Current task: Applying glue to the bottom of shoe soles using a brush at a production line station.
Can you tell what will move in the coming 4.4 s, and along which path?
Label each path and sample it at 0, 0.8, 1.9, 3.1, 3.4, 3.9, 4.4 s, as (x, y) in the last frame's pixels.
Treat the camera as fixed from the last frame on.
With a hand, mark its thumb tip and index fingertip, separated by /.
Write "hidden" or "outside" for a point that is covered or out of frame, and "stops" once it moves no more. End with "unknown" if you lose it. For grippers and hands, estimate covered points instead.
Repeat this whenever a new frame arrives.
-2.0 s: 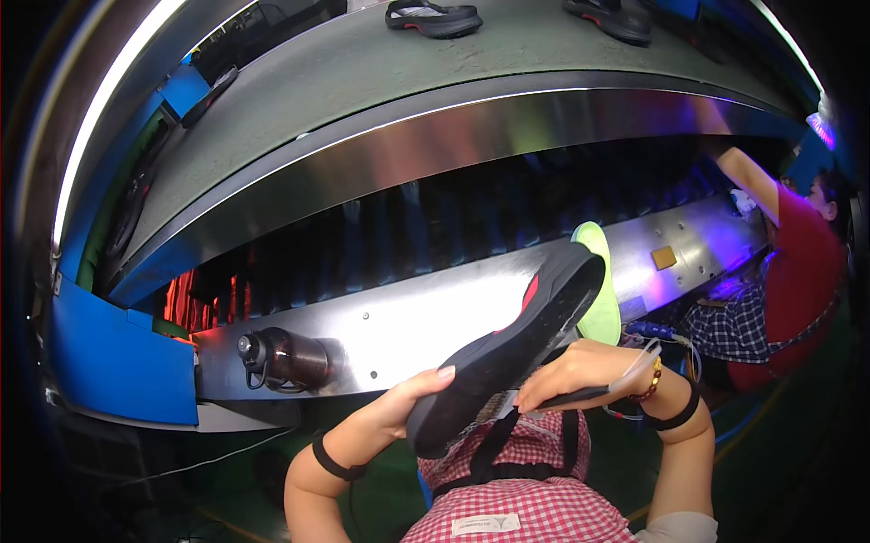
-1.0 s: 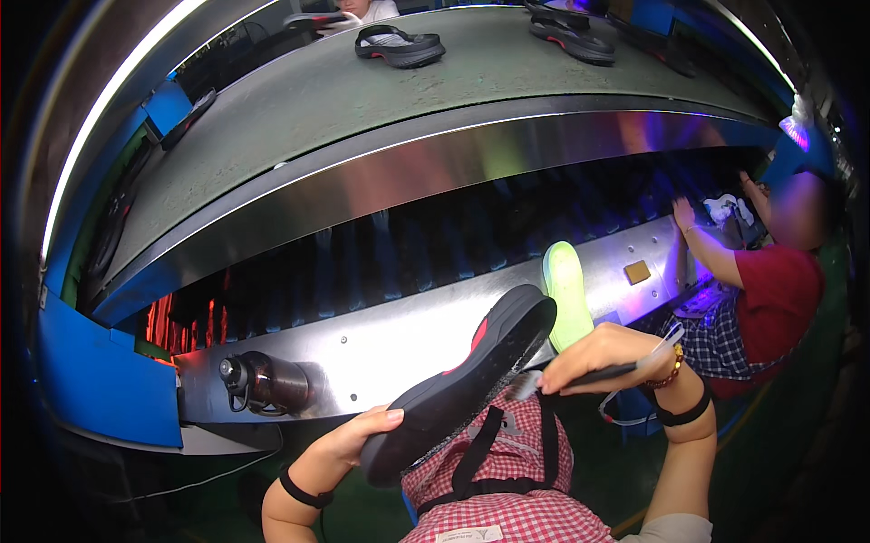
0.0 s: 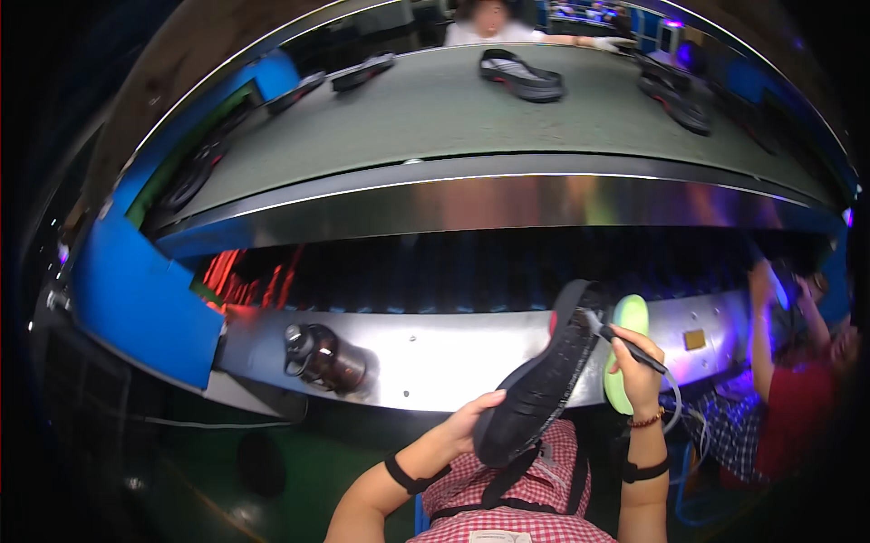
black shoe sole with red accent: (541, 376) (370, 191) (265, 153) stops
black shoe sole with red accent: (521, 76) (521, 76) (521, 76) (514, 90) (557, 106) (547, 175) (540, 380)
black glue brush with feed tube: (628, 346) (623, 416) (613, 401) (594, 398) (597, 395) (615, 392) (649, 390)
left hand: (499, 394)/(530, 396) (297, 246)/(388, 218) (570, 148)/(526, 102) (520, 136)/(511, 87) (534, 152)/(533, 126) (514, 260)/(521, 216) (526, 426)/(541, 408)
right hand: (615, 345)/(613, 331) (634, 428)/(631, 411) (613, 404)/(611, 396) (597, 402)/(589, 401) (601, 404)/(594, 402) (614, 397)/(612, 384) (645, 394)/(652, 384)

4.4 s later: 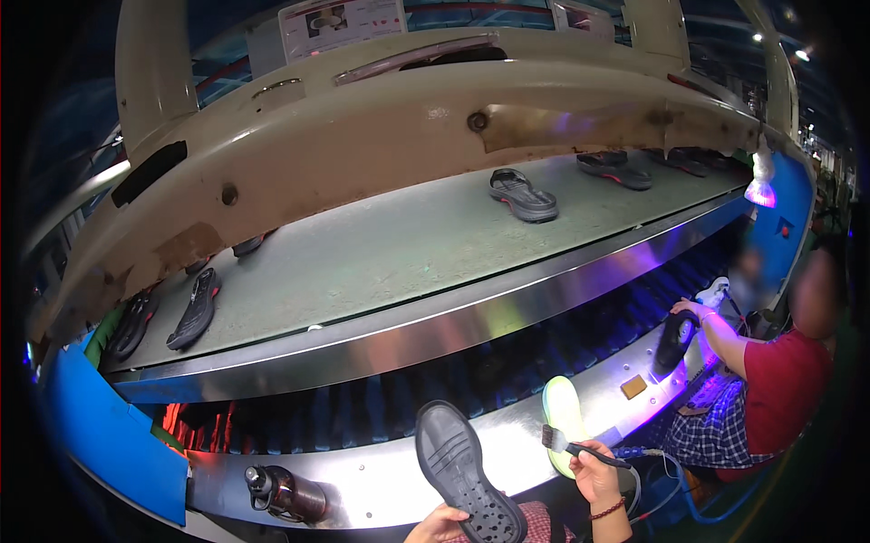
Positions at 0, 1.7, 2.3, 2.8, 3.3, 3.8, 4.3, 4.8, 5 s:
black shoe sole with red accent: (465, 475) (469, 475) (454, 468) (465, 471) (471, 471) (464, 470) (427, 452) (401, 447) (399, 447)
black glue brush with feed tube: (585, 451) (498, 432) (486, 505) (513, 475) (498, 484) (506, 472) (506, 505) (509, 504) (523, 490)
left hand: (471, 515)/(486, 496) (418, 472)/(484, 459) (411, 468)/(459, 456) (409, 470)/(470, 454) (414, 468)/(468, 452) (408, 467)/(460, 448) (377, 467)/(445, 439) (348, 470)/(410, 430) (343, 470)/(408, 433)
right hand: (581, 456)/(585, 444) (487, 438)/(483, 428) (476, 506)/(470, 496) (502, 487)/(494, 472) (487, 492)/(477, 480) (492, 487)/(485, 473) (496, 513)/(485, 503) (500, 516)/(490, 504) (509, 512)/(501, 501)

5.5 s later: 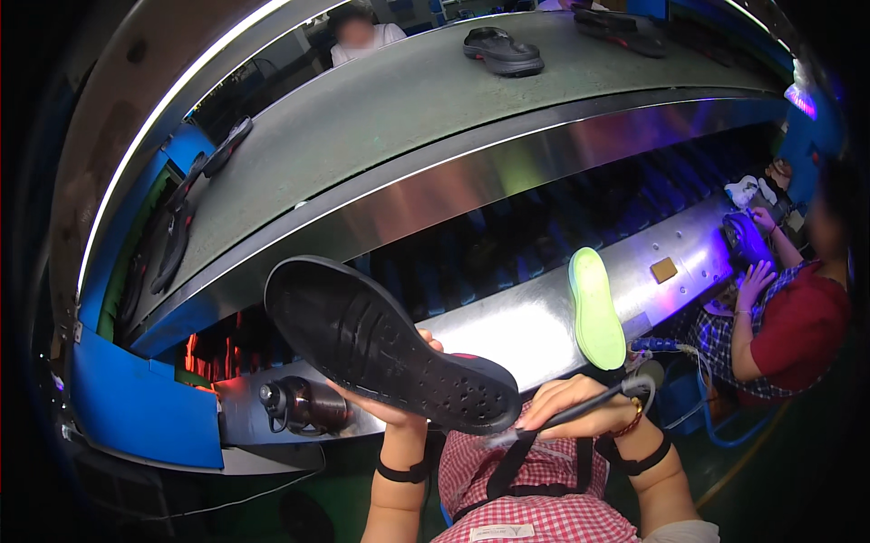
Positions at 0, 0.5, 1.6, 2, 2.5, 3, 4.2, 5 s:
black shoe sole with red accent: (386, 350) (393, 333) (511, 369) (501, 373) (487, 372) (447, 358) (440, 371) (414, 365)
black glue brush with feed tube: (557, 418) (554, 394) (564, 421) (571, 397) (577, 398) (576, 413) (526, 389) (521, 411)
left hand: (327, 381)/(393, 323) (325, 373)/(401, 306) (463, 401)/(498, 382) (435, 395)/(470, 384) (397, 405)/(441, 392) (364, 358)/(417, 335) (366, 366)/(427, 316) (339, 384)/(385, 306)
right hand: (545, 434)/(531, 423) (552, 408)/(538, 395) (562, 430)/(538, 431) (565, 411)/(544, 409) (574, 411)/(554, 406) (559, 426)/(549, 406) (508, 404)/(498, 387) (510, 425)/(500, 415)

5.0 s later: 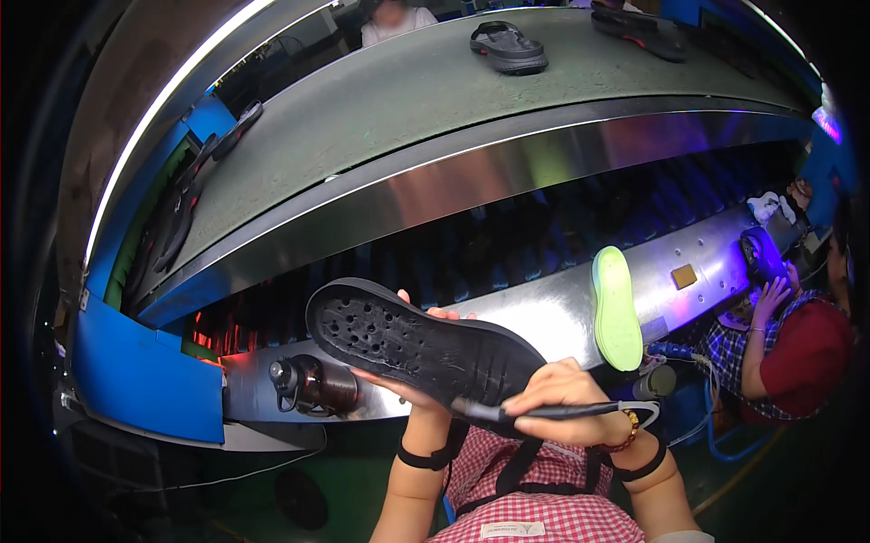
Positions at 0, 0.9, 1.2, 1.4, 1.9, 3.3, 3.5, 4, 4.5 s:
black shoe sole with red accent: (432, 356) (413, 352) (409, 349) (411, 352) (430, 293) (541, 371) (536, 377) (531, 388) (524, 391)
black glue brush with feed tube: (540, 411) (562, 403) (566, 396) (577, 409) (538, 404) (570, 426) (589, 431) (602, 416) (616, 392)
left hand: (352, 371)/(407, 292) (334, 386)/(380, 288) (330, 385)/(376, 285) (330, 384)/(386, 287) (377, 393)/(447, 318) (489, 385)/(523, 385) (489, 389)/(518, 388) (486, 400)/(512, 398) (474, 415)/(501, 405)
right hand: (526, 425)/(518, 414) (550, 424)/(539, 411) (553, 417)/(542, 401) (566, 424)/(554, 410) (538, 410)/(525, 396) (568, 438)/(542, 438) (580, 439)/(552, 442) (597, 417)/(570, 423) (608, 406)/(586, 407)

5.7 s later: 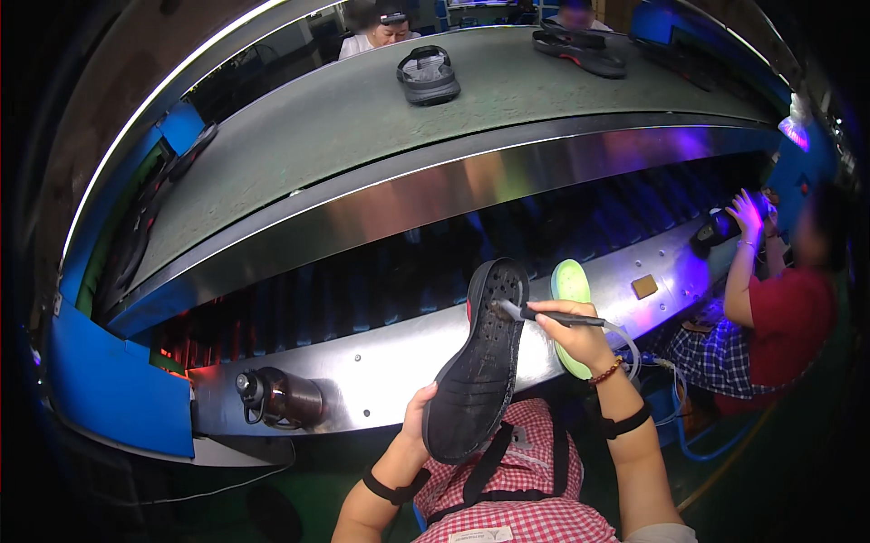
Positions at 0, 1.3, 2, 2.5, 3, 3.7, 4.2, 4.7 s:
black shoe sole with red accent: (480, 361) (460, 359) (458, 354) (453, 351) (413, 321) (256, 154) stops
black glue brush with feed tube: (552, 316) (528, 383) (486, 422) (506, 387) (628, 321) (590, 341) hidden hidden
left hand: (433, 383)/(474, 374) (424, 374)/(457, 366) (427, 365)/(462, 357) (425, 360)/(461, 349) (353, 379)/(400, 350) (449, 374)/(421, 347) (450, 383)/(430, 362) (447, 381)/(432, 364)
right hand: (537, 325)/(531, 310) (557, 374)/(521, 376) (500, 448)/(484, 433) (525, 415)/(506, 403) (664, 333)/(643, 315) (621, 343)/(600, 336) (591, 321)/(573, 316) (503, 311)/(489, 314)

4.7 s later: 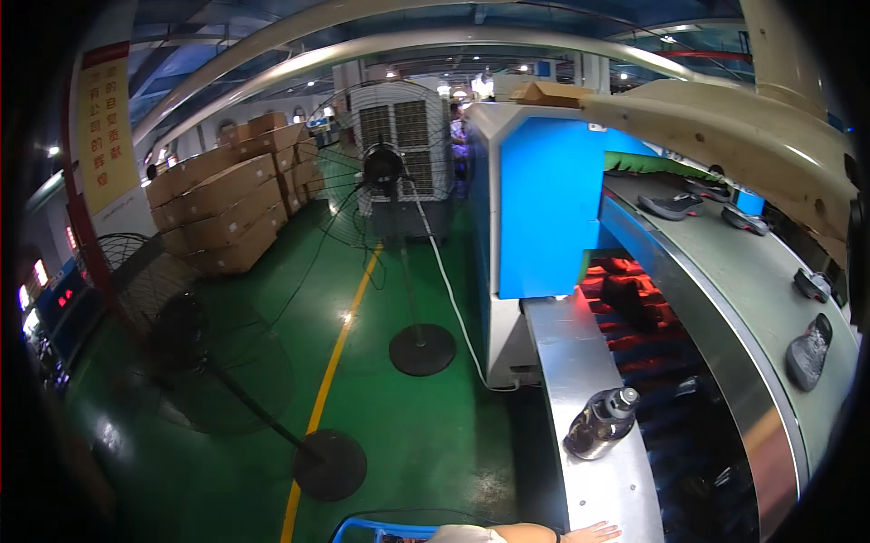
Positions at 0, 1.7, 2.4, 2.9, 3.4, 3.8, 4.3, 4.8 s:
left hand: outside/(616, 541) outside/(600, 536) outside/(604, 535) (572, 542)/(582, 524) (572, 536)/(587, 520) (606, 532)/(598, 530) (782, 462)/(789, 453) unknown

